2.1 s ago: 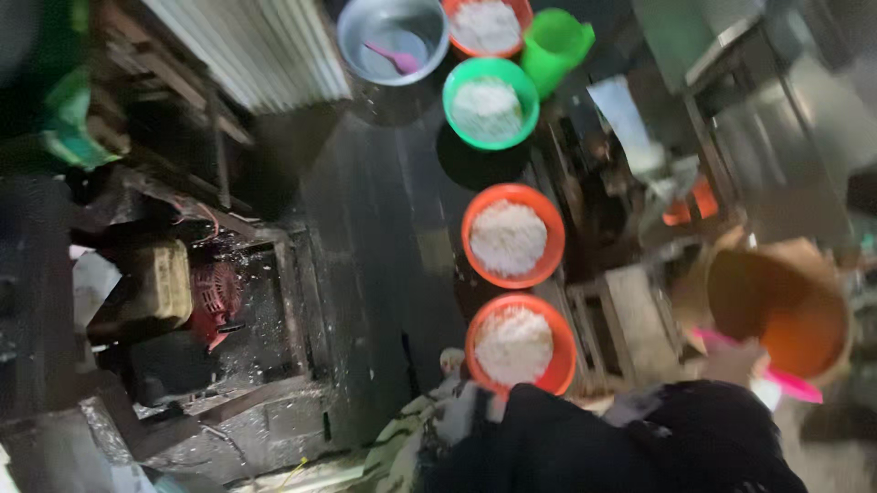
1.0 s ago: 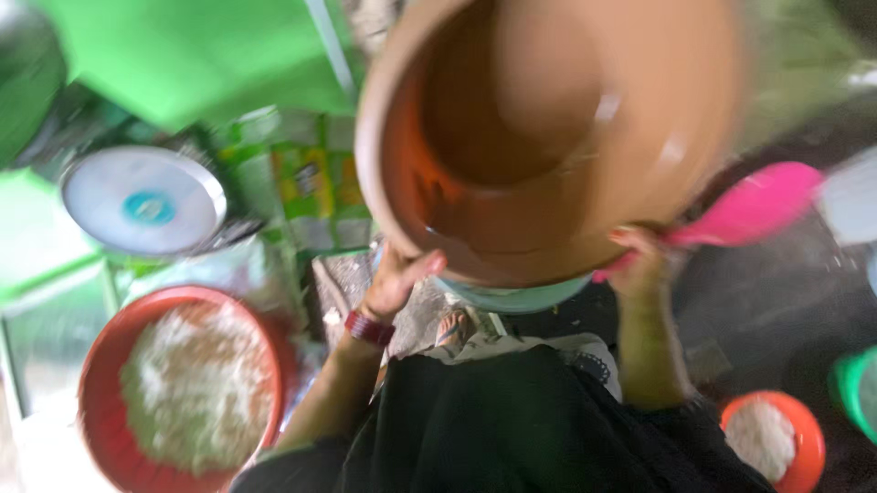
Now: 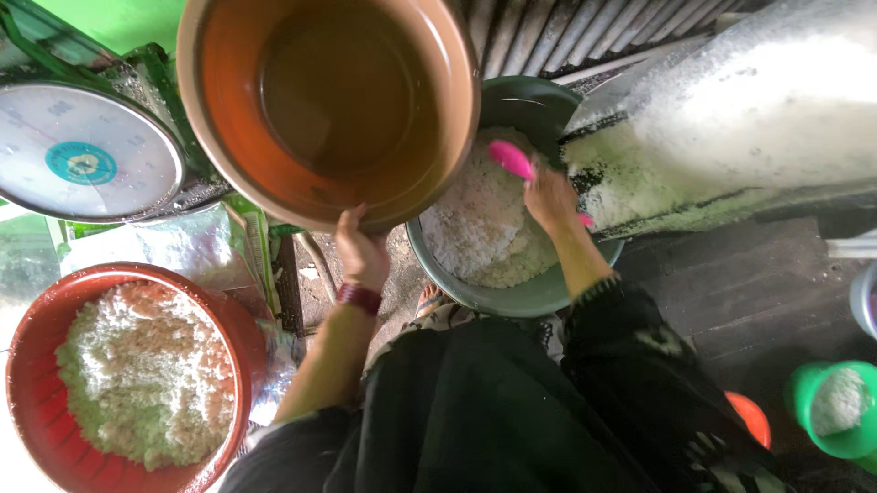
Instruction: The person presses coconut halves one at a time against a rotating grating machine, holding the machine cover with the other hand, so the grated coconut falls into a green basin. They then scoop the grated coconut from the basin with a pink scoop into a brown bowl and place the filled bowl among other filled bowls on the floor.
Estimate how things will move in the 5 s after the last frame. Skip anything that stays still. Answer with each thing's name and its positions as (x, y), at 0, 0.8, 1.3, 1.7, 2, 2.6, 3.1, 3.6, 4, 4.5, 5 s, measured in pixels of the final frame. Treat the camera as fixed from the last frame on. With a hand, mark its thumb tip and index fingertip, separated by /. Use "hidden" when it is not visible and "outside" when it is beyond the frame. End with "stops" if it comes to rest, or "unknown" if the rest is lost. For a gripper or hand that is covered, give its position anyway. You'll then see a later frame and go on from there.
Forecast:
brown plastic bowl: (330, 93) (311, 102) (381, 123) (327, 146) (315, 132) (343, 133) (298, 152) (306, 140) (358, 115) (320, 113) (390, 137)
pink plastic scoop: (525, 168) (522, 243) (439, 172) (536, 168) (534, 175) (530, 189) (532, 203) (500, 255) (481, 174) (555, 227) (497, 262)
left hand: (351, 207)/(361, 205) (349, 217)/(320, 214) (368, 251)/(328, 218) (330, 271)/(320, 266) (331, 256)/(311, 246) (327, 258)/(299, 227) (302, 273)/(277, 255) (309, 265)/(280, 236) (313, 229)/(272, 169) (246, 204)/(256, 195) (291, 174)/(282, 134)
right hand: (523, 178)/(535, 149) (532, 247)/(525, 256) (475, 211)/(470, 174) (533, 176)/(532, 166) (476, 239)/(471, 235) (546, 218)/(537, 212) (528, 205)/(538, 189) (519, 275)/(530, 272) (506, 194)/(493, 209) (546, 254)/(548, 248) (507, 264)/(513, 264)

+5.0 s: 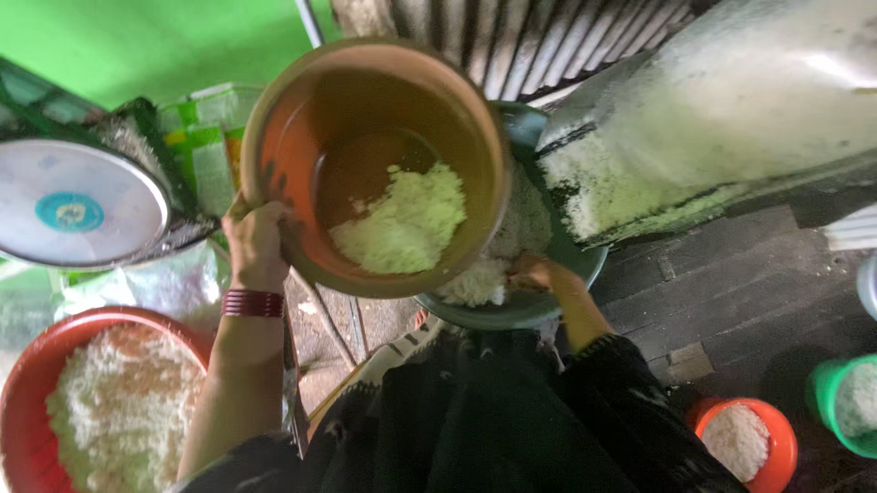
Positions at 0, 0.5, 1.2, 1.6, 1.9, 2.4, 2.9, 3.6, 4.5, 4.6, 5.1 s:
brown plastic bowl: (375, 167) (365, 149) (373, 151) (338, 159) (342, 159) (360, 159) (352, 174) (358, 171) (355, 171) (354, 171) (351, 165)
pink plastic scoop: (493, 281) (519, 198) (525, 161) (486, 243) (478, 280) (516, 184) (526, 191) (493, 273) (517, 186) (531, 203) (490, 279)
left hand: (281, 209)/(270, 172) (284, 197)/(232, 132) (284, 205)/(242, 142) (255, 225)/(205, 164) (258, 221)/(210, 161) (278, 209)/(232, 146) (270, 237)/(223, 183) (276, 233)/(233, 179) (279, 235)/(229, 185) stops
right hand: (503, 282)/(510, 282) (538, 220)/(539, 199) (544, 211)/(556, 168) (489, 248)/(495, 251) (487, 290)/(488, 280) (528, 222)/(531, 199) (518, 213)/(519, 201) (504, 276)/(505, 273) (517, 218)/(530, 200) (524, 236)/(537, 211) (498, 292)/(495, 274)

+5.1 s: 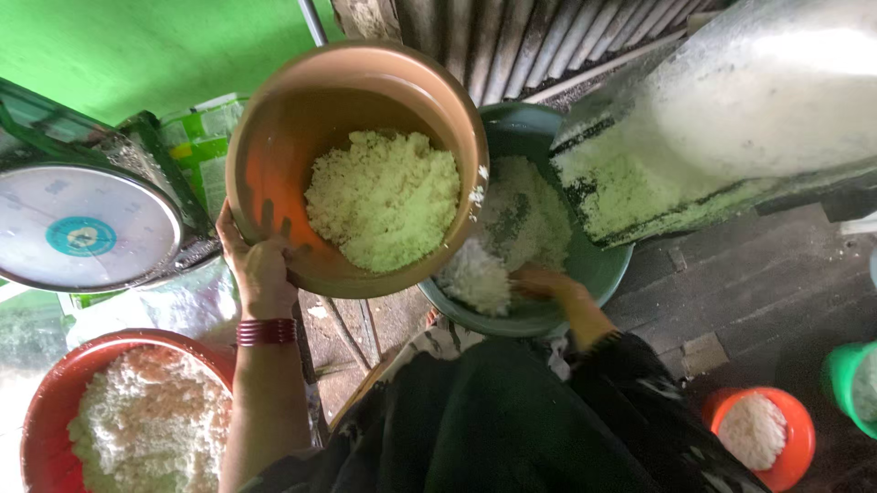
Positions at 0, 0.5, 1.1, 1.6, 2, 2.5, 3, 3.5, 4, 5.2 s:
brown plastic bowl: (358, 168) (374, 167) (371, 182) (366, 186) (374, 176) (383, 164) (378, 170) (377, 167) (386, 165) (404, 139)
pink plastic scoop: (500, 277) (599, 171) (568, 236) (542, 254) (520, 269) (486, 165) (556, 217) (569, 205) (591, 186) (615, 29)
left hand: (285, 243)/(235, 197) (296, 236)/(249, 186) (294, 252)/(241, 201) (289, 260)/(238, 206) (299, 245)/(244, 191) (308, 231)/(257, 180) (308, 245)/(254, 196) (302, 246)/(252, 196) (308, 235)/(262, 189) (344, 223)/(315, 201)
right hand: (509, 289)/(504, 271) (613, 200)/(599, 181) (539, 255)/(546, 243) (481, 252)/(480, 245) (538, 281)/(537, 279) (523, 207)/(516, 177) (553, 247)/(564, 240) (489, 285)/(486, 278) (601, 207)/(601, 202) (536, 104)/(528, 73)

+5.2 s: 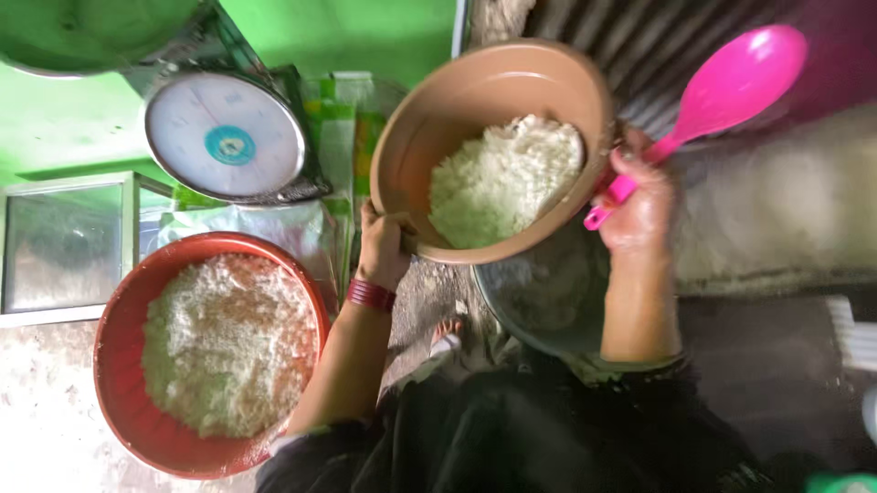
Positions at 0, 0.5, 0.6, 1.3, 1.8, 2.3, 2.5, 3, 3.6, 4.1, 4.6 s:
brown plastic bowl: (491, 151) outside outside (91, 32) stops
pink plastic scoop: (706, 110) (628, 156) (616, 163) (555, 199) (596, 262) (536, 326) (553, 268) (496, 238) (573, 229) outside hidden
large gray-green basin: (555, 281) (555, 281) (555, 281) (555, 281) (568, 247) (559, 248) (556, 230) (556, 226) (534, 265) stops
left hand: (405, 210)/(385, 184) (9, 15)/outside outside (478, 239)/(436, 213) (559, 258)/(548, 233) (469, 292)/(448, 247) (462, 296)/(443, 250) (454, 278)/(438, 239) (474, 195)/(474, 177) outside outside

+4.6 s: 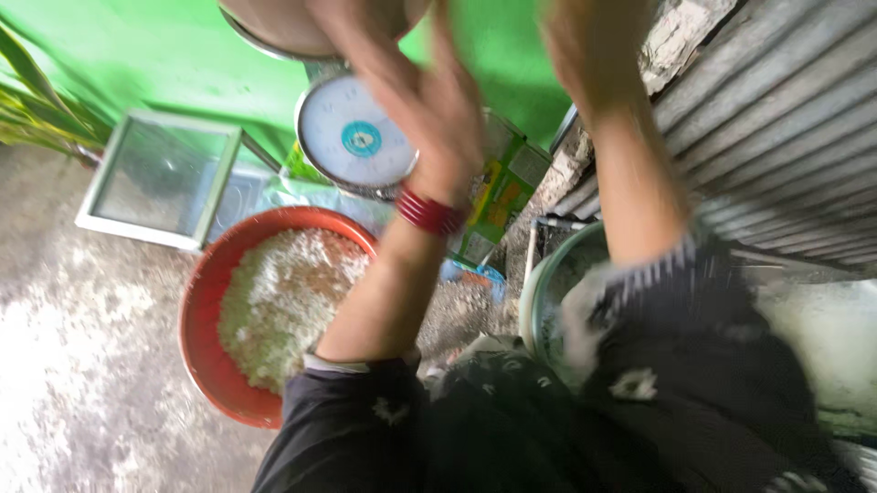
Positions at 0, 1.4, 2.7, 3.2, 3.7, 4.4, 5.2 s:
pink plastic scoop: hidden (595, 309) (686, 231) (650, 232) (625, 232) (553, 306) (733, 58)
left hand: (424, 26)/outside (498, 298)/(526, 252) (606, 177)/(647, 162) outside (426, 233)/(382, 195) (534, 344)/(519, 296) (442, 119)/(397, 68)

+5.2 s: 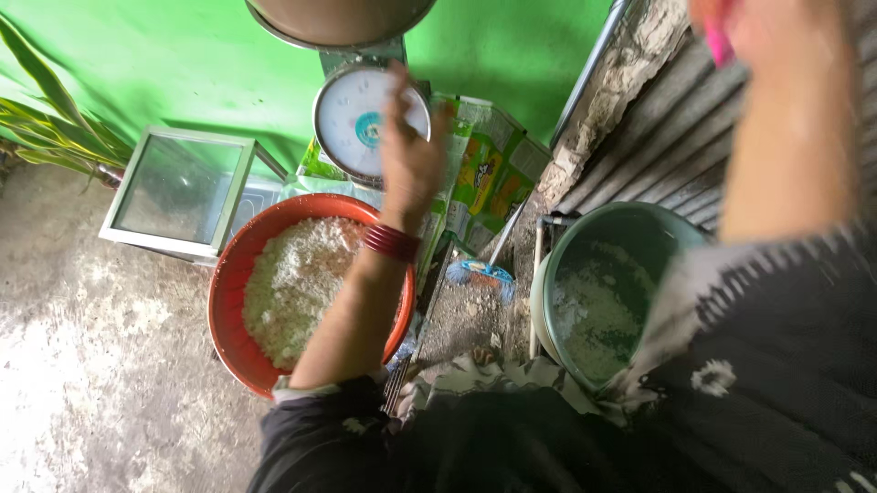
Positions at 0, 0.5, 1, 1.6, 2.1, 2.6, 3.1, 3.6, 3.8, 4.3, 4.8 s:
brown plastic bowl: (340, 19) (340, 19) outside (811, 345) outside outside outside outside outside hidden hidden
pink plastic scoop: (717, 38) hidden hidden outside outside outside outside outside outside outside (574, 345)
left hand: (447, 115)/(403, 70) outside outside (578, 287)/(606, 245) (681, 421)/(694, 406) (514, 384)/(535, 367) (506, 387)/(516, 370) (525, 402)/(528, 382) (497, 390)/(499, 369) (868, 486)/(832, 410) (602, 375)/(592, 360)

